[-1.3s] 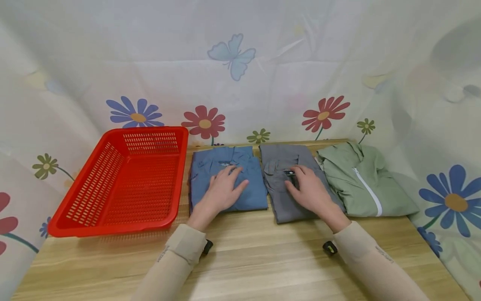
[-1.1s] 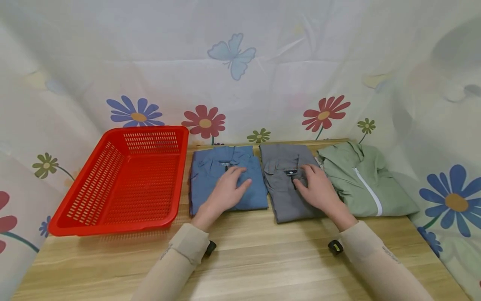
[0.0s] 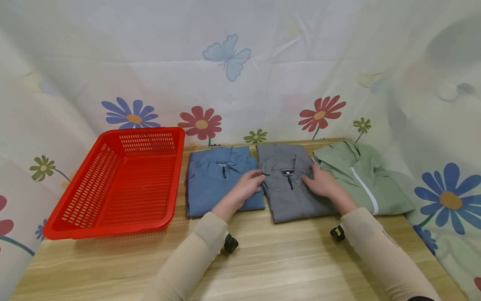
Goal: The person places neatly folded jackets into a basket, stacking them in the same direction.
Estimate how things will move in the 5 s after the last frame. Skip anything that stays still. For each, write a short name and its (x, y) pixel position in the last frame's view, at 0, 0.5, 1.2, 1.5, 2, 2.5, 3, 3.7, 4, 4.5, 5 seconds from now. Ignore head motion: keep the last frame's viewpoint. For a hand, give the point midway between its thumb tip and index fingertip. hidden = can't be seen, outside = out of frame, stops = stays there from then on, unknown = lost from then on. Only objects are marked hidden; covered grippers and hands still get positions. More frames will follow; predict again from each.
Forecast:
folded gray jacket: (294, 182) (294, 182) (293, 182) (294, 182) (297, 185) (297, 185) (296, 186) (290, 183) (287, 180) (272, 180) (256, 182)
left hand: (259, 172) (258, 170) (257, 170) (257, 170) (263, 175) (262, 170) (260, 169) (255, 162) (251, 159) (236, 158) (220, 159)
right hand: (301, 169) (302, 168) (307, 166) (308, 167) (312, 168) (312, 169) (311, 171) (306, 166) (303, 163) (288, 163) (274, 162)

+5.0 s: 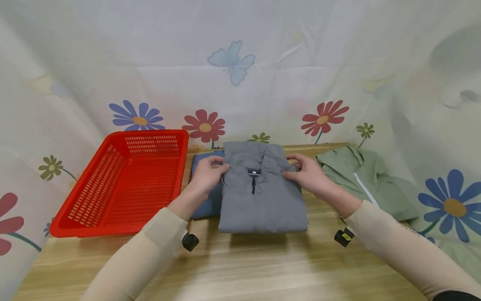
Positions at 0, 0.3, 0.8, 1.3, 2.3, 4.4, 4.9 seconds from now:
folded gray jacket: (259, 185) (250, 183) (233, 181) (219, 179) (184, 175) (136, 185) (136, 186)
left hand: (223, 161) (214, 160) (198, 157) (183, 154) (154, 151) unknown
right hand: (277, 165) (269, 162) (253, 159) (241, 155) (209, 149) (179, 159) (202, 163)

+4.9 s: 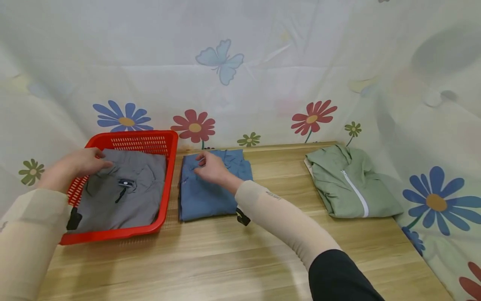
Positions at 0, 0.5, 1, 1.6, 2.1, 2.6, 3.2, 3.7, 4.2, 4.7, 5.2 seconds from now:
folded blue jacket: (216, 185) (216, 185) (220, 184) (225, 185) (232, 186) (235, 187) (240, 190) stops
right hand: (192, 164) (205, 172) (210, 176) (216, 178) (223, 179) (228, 181) unknown

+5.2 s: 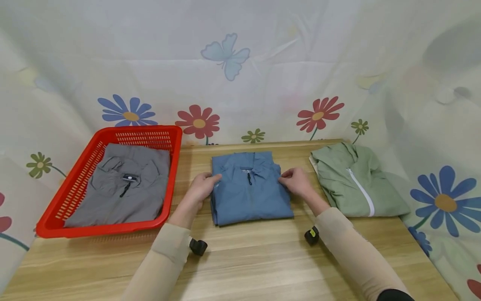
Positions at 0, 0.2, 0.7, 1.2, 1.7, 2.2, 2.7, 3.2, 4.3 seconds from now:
folded blue jacket: (250, 186) (250, 188) (250, 187) (250, 190) (251, 193) (250, 191) (242, 186) (227, 184) (176, 179)
left hand: (212, 174) (214, 174) (212, 176) (212, 179) (213, 180) (210, 177) (201, 170) (184, 166) unknown
right hand: (275, 177) (273, 176) (273, 175) (273, 176) (272, 176) (271, 172) (266, 167) (255, 164) (210, 159)

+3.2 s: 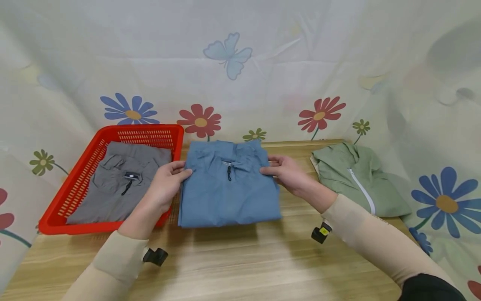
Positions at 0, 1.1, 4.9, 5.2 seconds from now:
folded blue jacket: (228, 183) (178, 177) hidden (126, 182)
right hand: (256, 163) (211, 158) (260, 172) (278, 168)

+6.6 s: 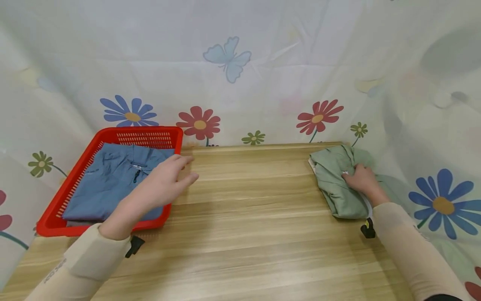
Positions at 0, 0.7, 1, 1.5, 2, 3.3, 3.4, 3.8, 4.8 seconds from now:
folded green jacket with white zipper: (351, 183) (336, 183) (325, 185) (307, 186) (290, 189) (252, 193) (252, 193) (253, 192) (257, 194)
left hand: (193, 167) (210, 177) (217, 185) (224, 197) (227, 201) (218, 194) (217, 194) (218, 190) (222, 185)
right hand: (344, 169) (329, 170) (319, 171) (305, 174) (291, 177) (259, 184) (263, 181) (280, 180) (277, 183)

